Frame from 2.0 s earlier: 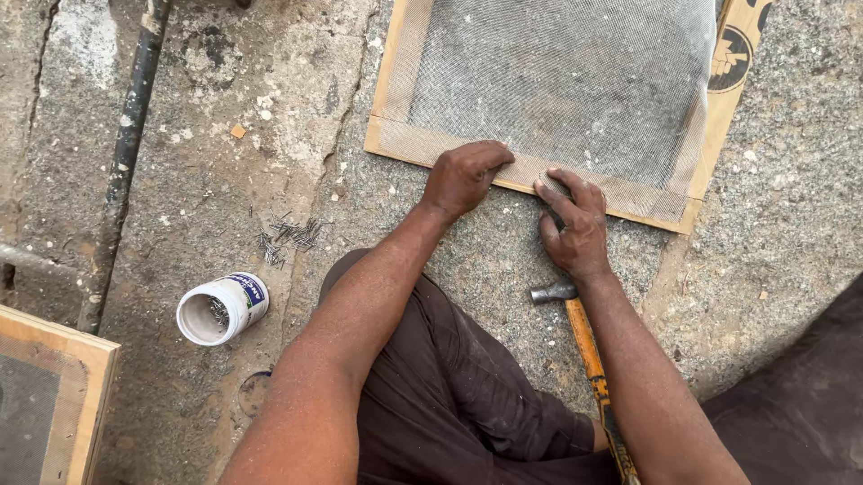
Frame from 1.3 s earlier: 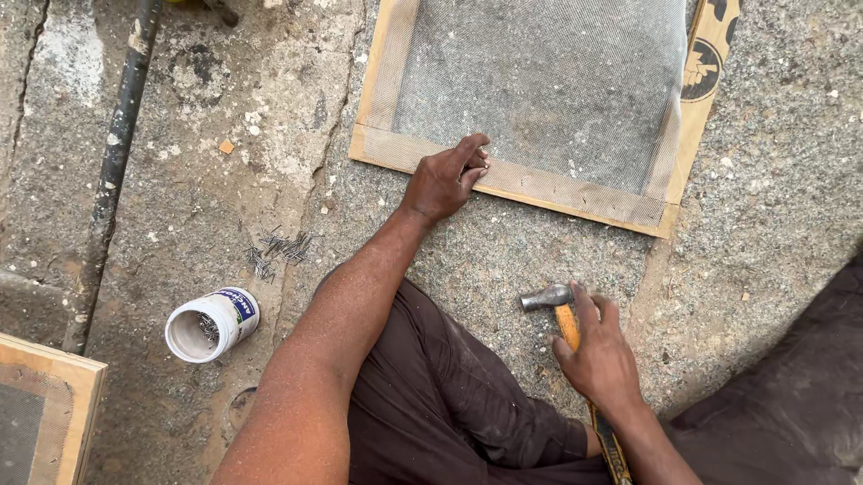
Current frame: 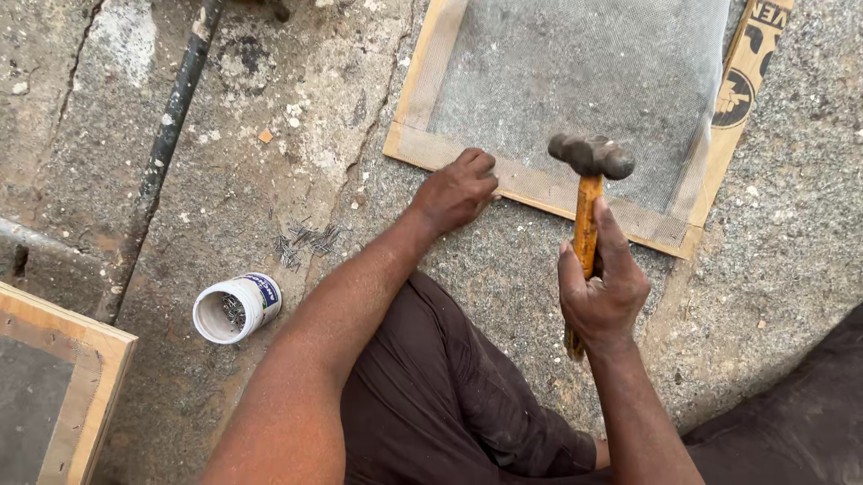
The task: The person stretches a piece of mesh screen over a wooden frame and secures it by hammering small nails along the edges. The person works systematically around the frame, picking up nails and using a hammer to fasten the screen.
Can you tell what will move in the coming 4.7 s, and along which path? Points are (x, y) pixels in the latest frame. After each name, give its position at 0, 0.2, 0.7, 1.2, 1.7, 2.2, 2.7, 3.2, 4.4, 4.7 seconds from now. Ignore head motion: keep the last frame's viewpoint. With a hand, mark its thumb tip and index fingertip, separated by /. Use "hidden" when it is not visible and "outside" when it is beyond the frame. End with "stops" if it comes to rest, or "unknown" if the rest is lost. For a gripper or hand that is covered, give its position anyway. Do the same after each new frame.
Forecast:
ball-peen hammer with orange handle: (587, 229) (539, 235) (542, 237) (535, 230) (550, 234) (574, 363) (577, 365) (576, 361) (592, 370) (592, 370)
wooden frame with black print: (577, 101) (577, 101) (577, 101) (577, 101) (577, 101) (577, 101) (577, 101) (577, 101) (621, 107) (626, 96)
grey mesh screen sheet: (573, 97) (573, 97) (573, 97) (573, 97) (573, 97) (573, 97) (573, 97) (573, 97) (615, 104) (619, 93)
left hand: (493, 189)/(491, 184) (476, 183)/(486, 184) (483, 184)/(489, 182) (484, 178)/(490, 174) (483, 177)/(495, 175) (381, 165)/(384, 151) (301, 220)/(295, 221) (309, 188)/(309, 181) (459, 152)/(463, 150) (470, 133)/(476, 124)
right hand: (562, 250)/(595, 213) (534, 237)/(553, 196) (538, 235)/(550, 185) (533, 223)/(538, 167) (545, 254)/(552, 199) (565, 377)/(581, 332) (561, 367)/(578, 324) (556, 358)/(577, 323) (502, 208)/(526, 141) (501, 200)/(529, 134)

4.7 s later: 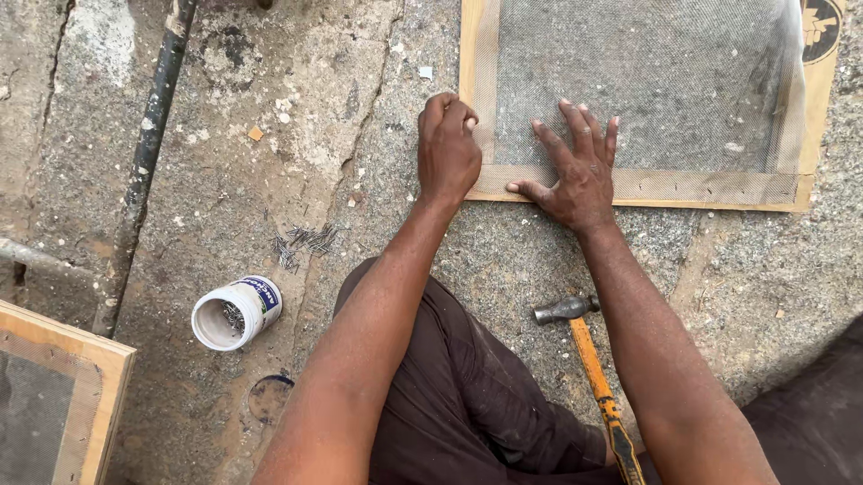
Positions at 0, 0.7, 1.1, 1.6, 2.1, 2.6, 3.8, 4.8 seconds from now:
ball-peen hammer with orange handle: (593, 370) (593, 370) (593, 370) (593, 370) (593, 370) (593, 370) (593, 370) (596, 246)
wooden frame with black print: (645, 88) (657, 91) (656, 101) (652, 96) (648, 98) (631, 82) stops
grey mesh screen sheet: (636, 84) (650, 88) (649, 98) (644, 94) (642, 95) (646, 85) (618, 78) (618, 78)
left hand: (472, 124)/(478, 114) (501, 19)/(512, 21) (502, 59)/(511, 58) (494, 16)/(496, 21) (488, 19)/(492, 22) (537, 103)/(550, 101) (556, 178)/(563, 158) (548, 177)/(545, 157)
right hand: (504, 196)/(536, 126) (508, 185)/(559, 110) (599, 168)/(630, 144) (598, 217)/(628, 202) (569, 192)/(569, 178) (570, 196)/(561, 177) (611, 246)/(651, 211) (588, 272)/(607, 221)

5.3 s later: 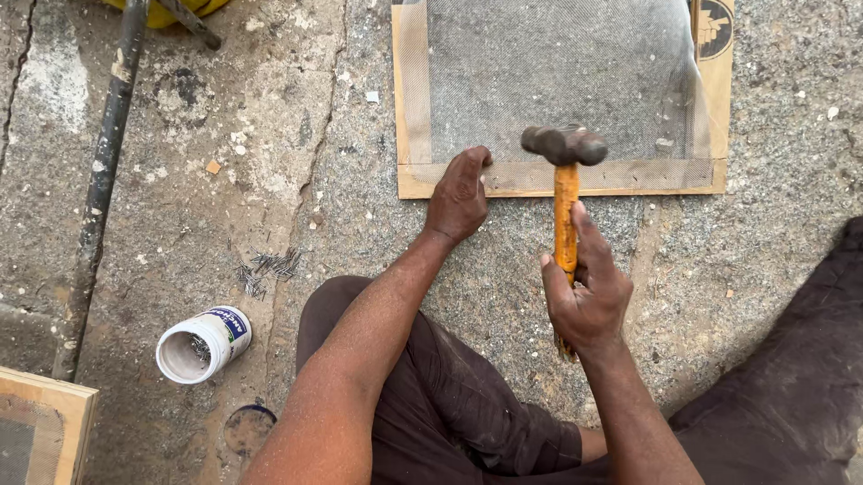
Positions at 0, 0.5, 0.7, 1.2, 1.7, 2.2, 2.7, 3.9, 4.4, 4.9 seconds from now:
ball-peen hammer with orange handle: (566, 229) (561, 231) (537, 237) (540, 223) (556, 343) (540, 352) stops
left hand: (474, 174)/(488, 153) (467, 180)/(484, 157) (464, 177)/(482, 155) (461, 176)/(479, 152) (460, 176)/(479, 155) (463, 188)/(480, 166) (217, 268)/(220, 263) (224, 263)/(224, 254) (230, 271)/(234, 272) (251, 255)/(254, 250)
right hand: (547, 257)/(574, 214) (538, 255)/(559, 216) (536, 252)/(539, 208) (536, 255)/(544, 215) (544, 346)/(550, 305) (502, 208)/(501, 180) stops

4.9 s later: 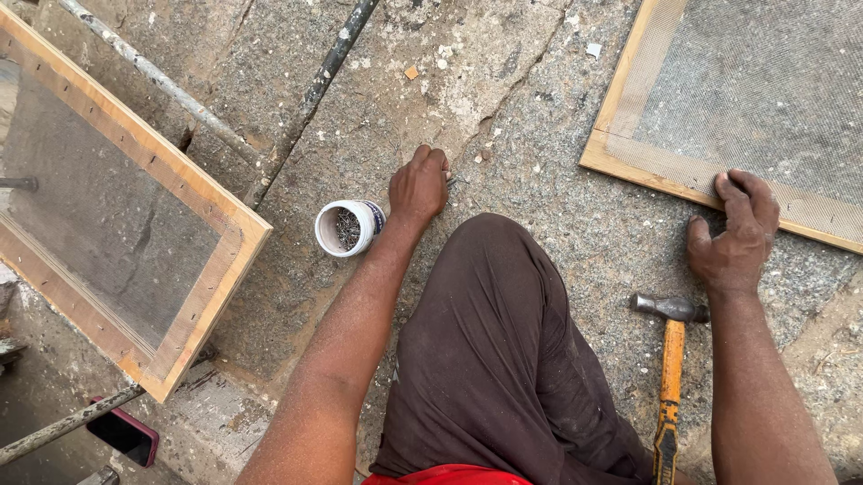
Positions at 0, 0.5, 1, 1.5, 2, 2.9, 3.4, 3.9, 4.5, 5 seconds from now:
ball-peen hammer with orange handle: (672, 372) (672, 372) (672, 372) (672, 372) (672, 372) (672, 372) (672, 372) (672, 372) (729, 345) (747, 246)
small steel nail: hidden hidden (445, 172) (588, 153) (693, 166) (693, 157) (710, 175) (701, 178) stops
left hand: (434, 175)/(438, 172) (438, 182)/(438, 175) (436, 172)/(443, 168) (581, 156)/(588, 147) (689, 158)/(690, 152) (690, 161)/(690, 154) (711, 170)/(720, 164) (698, 177)/(710, 149) (697, 179)/(702, 154) (693, 181)/(696, 157)
right hand: (700, 221)/(720, 186) (704, 218)/(726, 175) (712, 220)/(728, 174) (710, 221)/(728, 176) (711, 224)/(732, 179) (713, 228)/(735, 182) (714, 226)/(736, 180) (745, 249)/(785, 209) (707, 361)/(752, 317) (725, 269)/(766, 220)

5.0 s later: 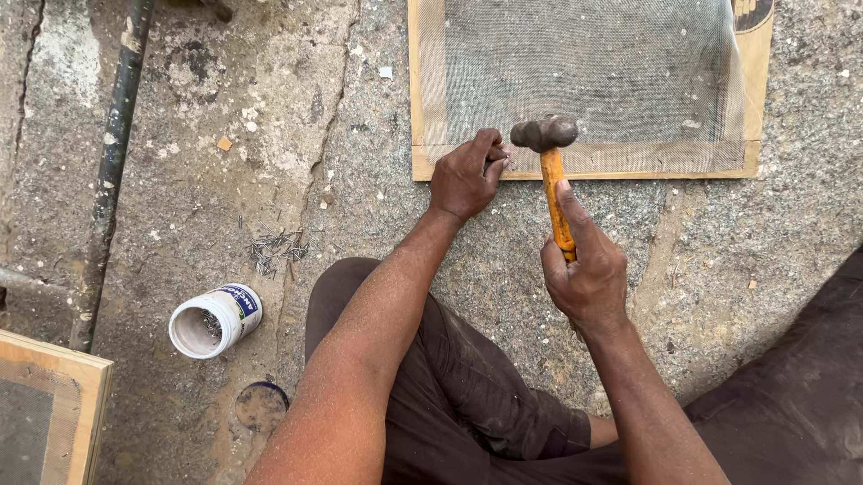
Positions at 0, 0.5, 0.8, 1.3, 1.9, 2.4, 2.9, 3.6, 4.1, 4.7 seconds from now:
ball-peen hammer with orange handle: (558, 213) (584, 215) (545, 216) (556, 203) (549, 212) (547, 225) (566, 361) (568, 367) (567, 358) (566, 372)
left hand: (506, 161)/(497, 140) (478, 152)/(495, 120) (478, 155)/(495, 126) (471, 154)/(492, 121) (466, 153)/(486, 123) (466, 162)/(486, 130) (470, 156)/(496, 131) (228, 242)/(223, 230) (272, 250)/(280, 247) (296, 211)/(302, 193)
right hand: (550, 239)/(561, 188) (565, 241)/(598, 197) (539, 232)/(548, 184) (549, 227)/(559, 175) (555, 235)/(557, 188) (539, 239)/(543, 196) (555, 372)/(567, 316) (549, 374)/(559, 334) (550, 367)/(561, 329) (543, 368)/(554, 336)

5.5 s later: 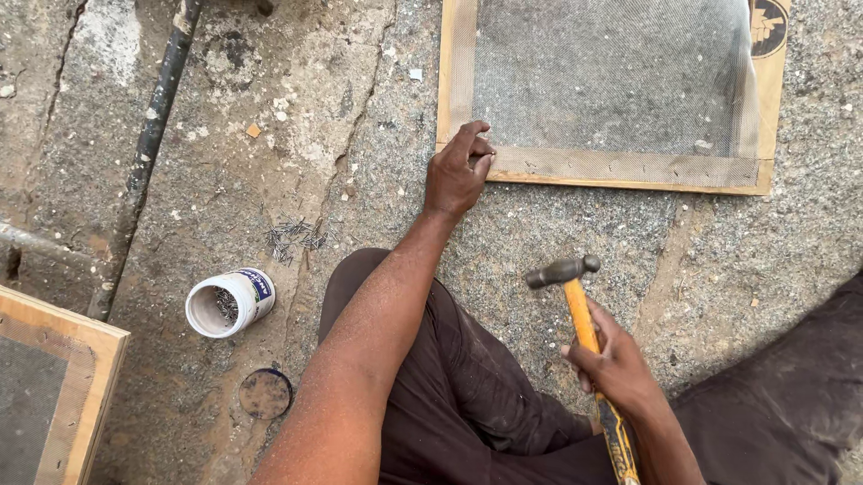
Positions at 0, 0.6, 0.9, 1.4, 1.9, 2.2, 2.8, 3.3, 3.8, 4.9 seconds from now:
ball-peen hammer with orange handle: (589, 348) (535, 209) (542, 204) (558, 226) (619, 331) (580, 340) (502, 269) (513, 273) (490, 302) (546, 368)
left hand: (489, 153)/(486, 129) (487, 155)/(479, 131) (487, 156)/(476, 135) (461, 164)/(427, 134) (449, 222)/(408, 196) (435, 222)/(399, 203) (431, 217)/(397, 194) (434, 217)/(400, 196) (437, 222)/(402, 198) (272, 243)/(281, 238)
right hand: (561, 347)/(582, 294) (527, 221)/(533, 159) (536, 216)/(546, 155) (550, 235)/(571, 174) (604, 335)/(633, 275) (570, 342)/(589, 282) (505, 274)/(505, 224) (511, 287)/(511, 240) (494, 298)/(498, 269) (531, 368)/(539, 311)

